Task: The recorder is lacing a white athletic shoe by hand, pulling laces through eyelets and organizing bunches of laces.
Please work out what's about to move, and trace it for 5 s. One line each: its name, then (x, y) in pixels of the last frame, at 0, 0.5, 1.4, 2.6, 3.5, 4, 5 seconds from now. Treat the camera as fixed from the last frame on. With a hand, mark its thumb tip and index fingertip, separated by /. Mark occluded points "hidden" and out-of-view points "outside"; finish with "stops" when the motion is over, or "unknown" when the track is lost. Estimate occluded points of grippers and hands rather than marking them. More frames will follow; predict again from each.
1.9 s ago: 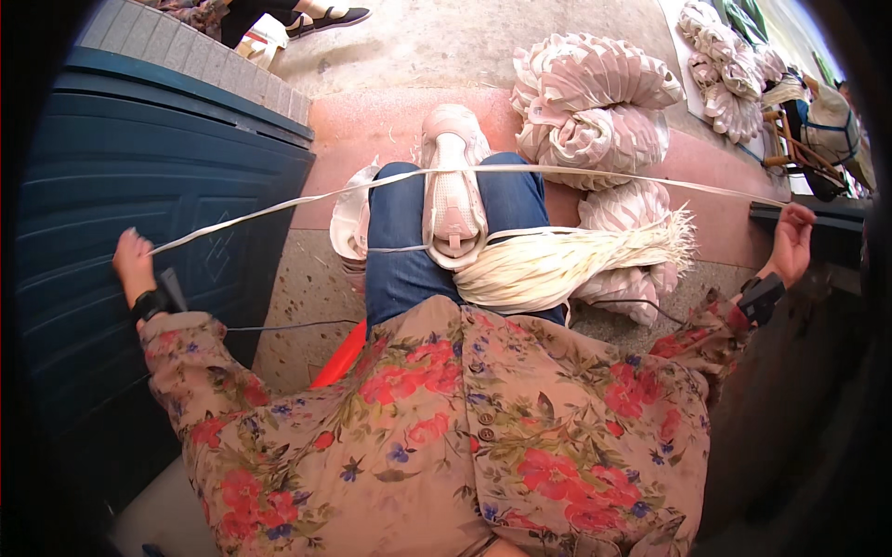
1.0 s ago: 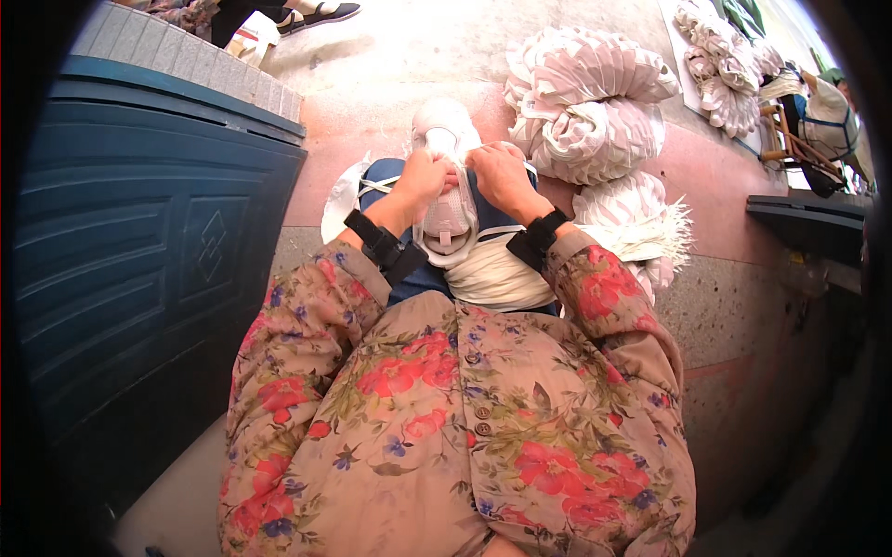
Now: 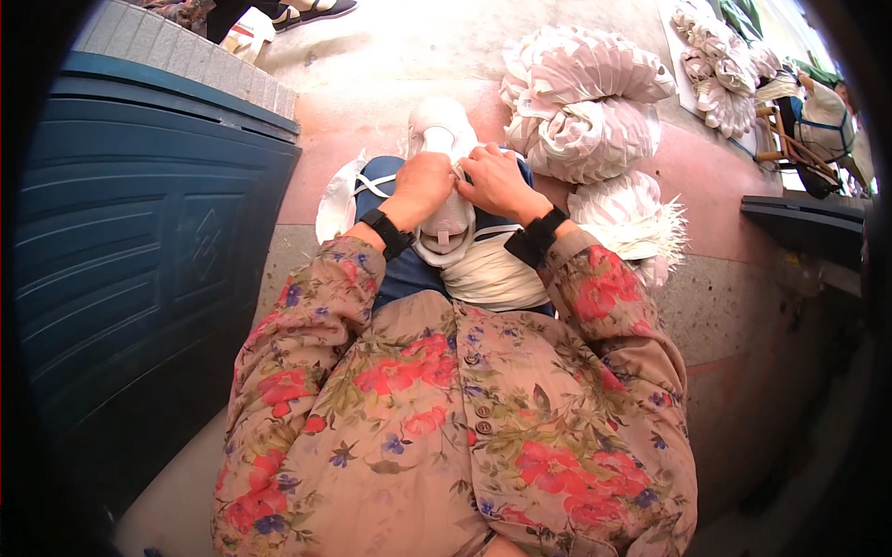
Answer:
flat white shoelace: (453, 166) (453, 160) (483, 166) (436, 156) (437, 165) (449, 169) (449, 164)
left hand: (452, 172)/(447, 169) (457, 178)/(447, 173) (443, 129)/(444, 117) (426, 165)/(422, 167) (429, 184)/(427, 170) (512, 227)/(515, 223) (420, 164)/(417, 161)
right hand: (459, 181)/(468, 172) (465, 177)/(463, 173) (848, 257)/(850, 243) (440, 149)/(447, 151) (442, 182)/(448, 181) (491, 175)/(477, 177) (615, 83)/(590, 70)

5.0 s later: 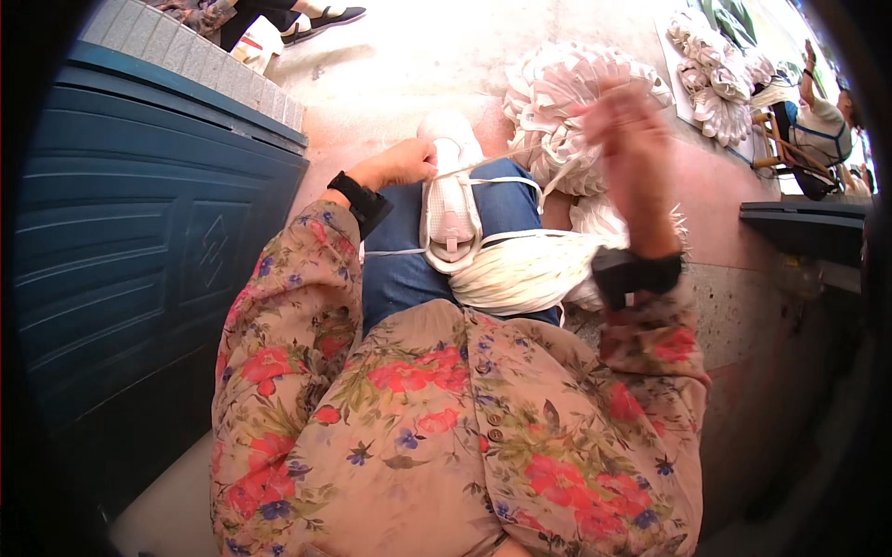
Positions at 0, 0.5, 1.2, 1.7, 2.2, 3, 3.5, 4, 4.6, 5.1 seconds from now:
flat white shoelace: (460, 173) (460, 168) (447, 166) (453, 154) (461, 159) (484, 150) (463, 160) (437, 176) (445, 179) (442, 181)
left hand: (429, 175)/(426, 172) (415, 178)/(420, 171) (439, 164)/(447, 159) (426, 181)/(424, 186) (433, 174)/(429, 173) (460, 164)/(460, 164) (437, 158)/(442, 156) (200, 134)/(196, 150) (399, 169)/(405, 178) (422, 197)/(421, 196)
right hand: (617, 91)/(593, 80) (796, 51)/(779, 12) unknown

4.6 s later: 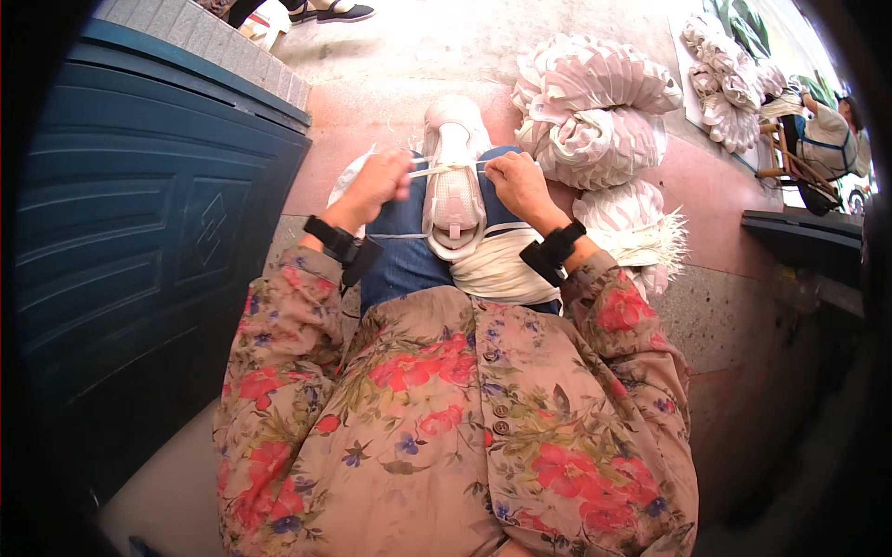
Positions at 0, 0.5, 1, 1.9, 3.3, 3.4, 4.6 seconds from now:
flat white shoelace: (452, 166) (448, 168) (450, 166) (453, 166) (459, 155) (461, 157) (485, 165)
left hand: (404, 153)/(410, 162) (427, 182)/(426, 182) (424, 166)/(423, 170) (440, 182)/(425, 181) (480, 139)/(475, 137) (486, 138)/(482, 136) (444, 143)/(447, 132)
right hand: (489, 173)/(488, 172) (477, 177)/(479, 175) (479, 172)/(482, 170) (474, 183)/(486, 180) (476, 164)/(475, 160) (486, 138)/(484, 134) (753, 79)/(736, 64)

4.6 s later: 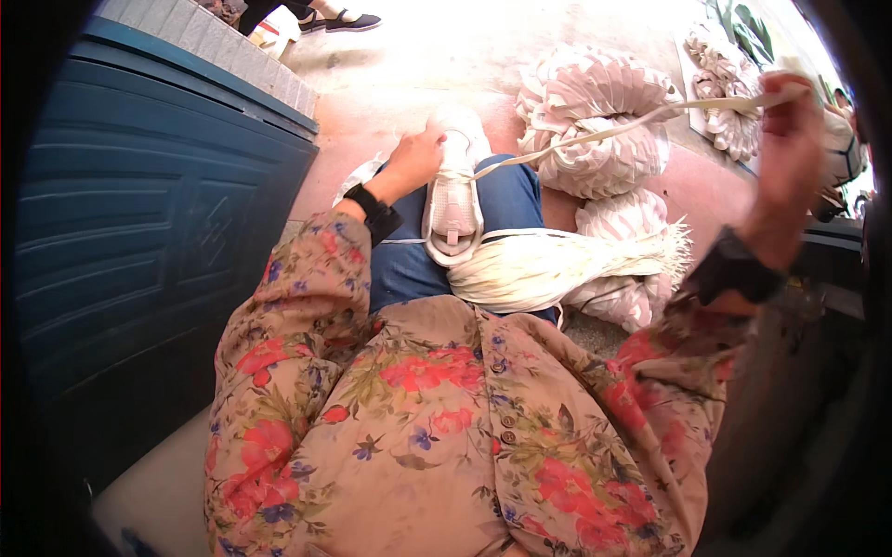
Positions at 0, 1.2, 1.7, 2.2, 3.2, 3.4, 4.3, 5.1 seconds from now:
flat white shoelace: (478, 173) (473, 170) (454, 173) (453, 180) (447, 184) (450, 182) (462, 181) (477, 183)
left hand: (444, 153)/(447, 142) (429, 168)/(431, 147) (342, 122)/(346, 129) (333, 141)/(340, 145) (419, 190)/(417, 192) (430, 190)/(426, 190) (456, 180)/(448, 174) (460, 158)/(458, 142)

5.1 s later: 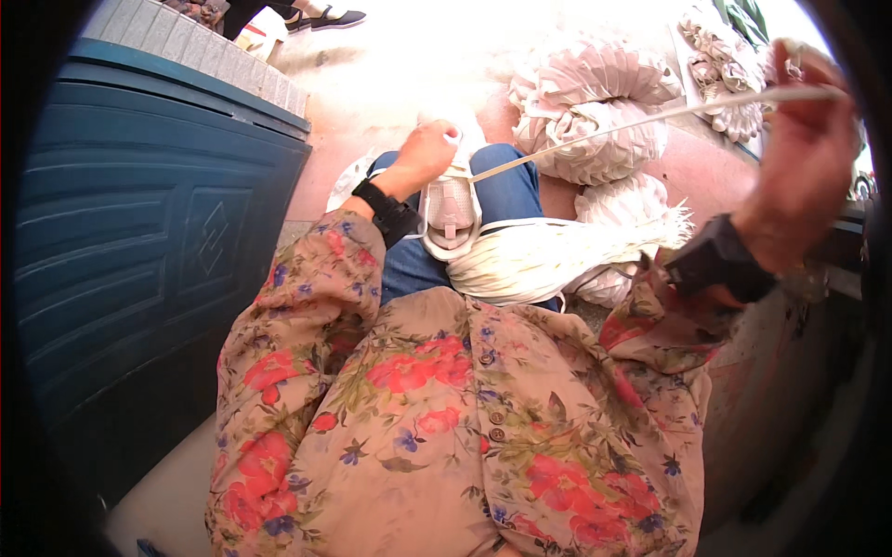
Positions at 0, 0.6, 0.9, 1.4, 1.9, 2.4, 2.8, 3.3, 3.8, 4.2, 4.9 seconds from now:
flat white shoelace: (472, 177) (443, 173) (439, 172) (462, 183) (447, 178) stops
left hand: (454, 151)/(452, 134) (415, 173)/(412, 149) (416, 168)/(415, 150) (443, 181)/(444, 181) (327, 115)/(335, 131) (354, 150)/(362, 148) (441, 194)/(434, 197) (430, 198)/(426, 197) (444, 193)/(442, 193) (451, 191)/(454, 194) (453, 190)/(452, 186)
right hand: (802, 77)/(787, 59) (438, 196)/(439, 193) (479, 159)/(475, 164) (810, 183)/(798, 206) (570, 142)/(564, 140) (470, 204)/(480, 208) (484, 195)/(493, 196) (463, 195)/(458, 174) stops

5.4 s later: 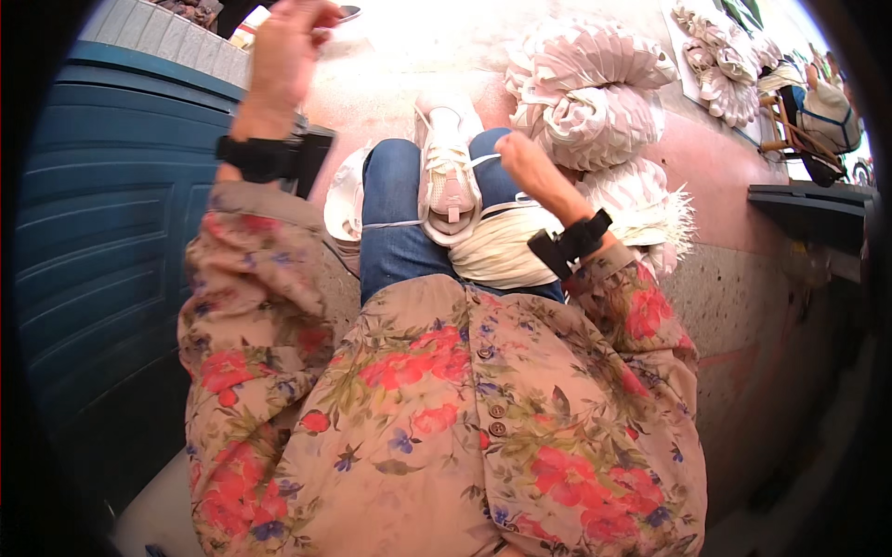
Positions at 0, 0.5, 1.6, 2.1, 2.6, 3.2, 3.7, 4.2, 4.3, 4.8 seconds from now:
flat white shoelace: (446, 159) (437, 159) (437, 158) (437, 173) (429, 173) (454, 167) (444, 166) (443, 174) (441, 175) (430, 176)
left hand: (320, 9)/(331, 10) (248, 36)/(264, 28) (428, 184)/(427, 175) (199, 213)/(206, 206) (292, 168)/(292, 165) (431, 174)/(432, 170) (436, 179)/(428, 175) (394, 161)/(393, 166) (358, 153)/(363, 159) (200, 157)/(210, 147)
right hand: (495, 145)/(497, 147) (464, 168)/(462, 167) (458, 168)/(449, 154) (497, 152)/(486, 135) (458, 164)/(455, 164) (610, 155)/(606, 138) (459, 168)/(459, 166) (483, 171)/(481, 162) (475, 177)/(476, 171) (463, 167)/(454, 160)

